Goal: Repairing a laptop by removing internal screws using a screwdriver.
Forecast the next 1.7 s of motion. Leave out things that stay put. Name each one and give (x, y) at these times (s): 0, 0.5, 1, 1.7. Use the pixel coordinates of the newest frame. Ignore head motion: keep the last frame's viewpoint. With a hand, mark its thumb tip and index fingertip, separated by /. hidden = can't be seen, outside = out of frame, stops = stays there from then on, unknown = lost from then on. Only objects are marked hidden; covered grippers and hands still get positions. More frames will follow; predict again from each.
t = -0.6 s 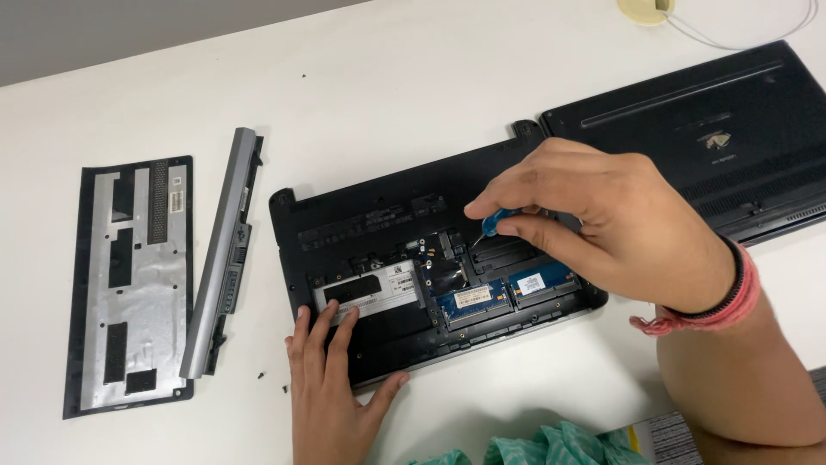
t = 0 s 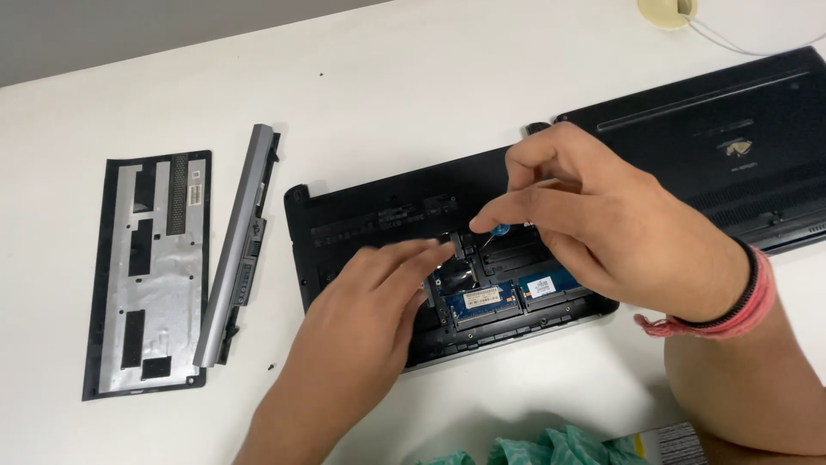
left hand: (423, 294)/(440, 244) (505, 248)/(500, 229) (518, 243)/(491, 209) (517, 252)/(501, 212)
right hand: (542, 215)/(506, 224) (540, 243)/(505, 244) (532, 226)/(495, 205) (542, 232)/(508, 224)

